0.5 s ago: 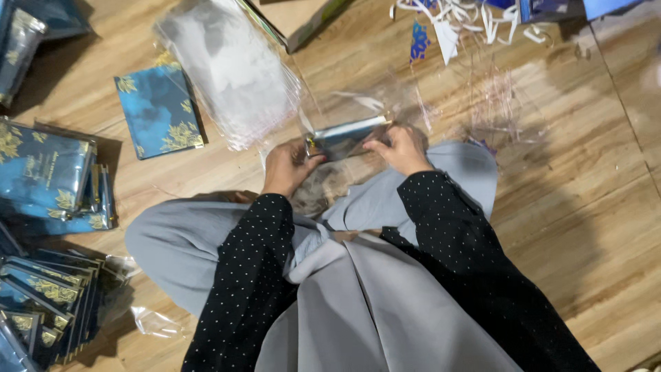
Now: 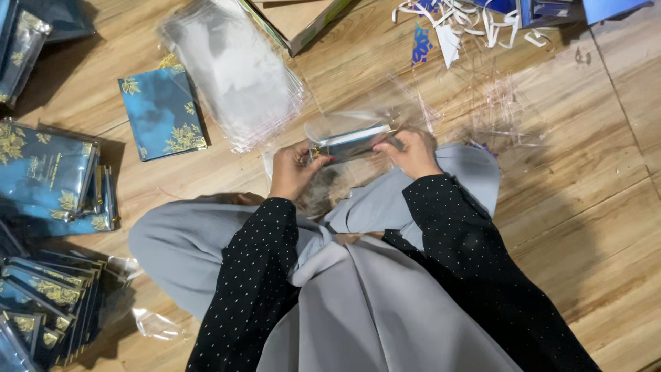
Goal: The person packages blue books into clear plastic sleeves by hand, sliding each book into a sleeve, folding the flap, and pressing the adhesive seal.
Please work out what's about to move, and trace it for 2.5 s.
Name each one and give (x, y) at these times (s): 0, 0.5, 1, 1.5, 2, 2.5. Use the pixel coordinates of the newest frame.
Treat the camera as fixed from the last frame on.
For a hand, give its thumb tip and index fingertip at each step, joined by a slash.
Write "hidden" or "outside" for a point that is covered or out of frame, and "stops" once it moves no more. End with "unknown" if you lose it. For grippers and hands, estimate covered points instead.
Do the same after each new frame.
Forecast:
blue book in clear plastic sleeve: (351, 143) (355, 141) (348, 125) (331, 151) (338, 172) (341, 189)
left hand: (333, 159)/(326, 157) (334, 155)/(326, 146) (328, 137)/(317, 122) (326, 153)/(299, 93) (303, 159)/(310, 159) (307, 188)/(308, 182)
right hand: (371, 143)/(387, 146) (376, 145)/(393, 152) (374, 143)/(373, 140) (355, 158)/(368, 143) (372, 147)/(360, 149) (376, 168)/(372, 167)

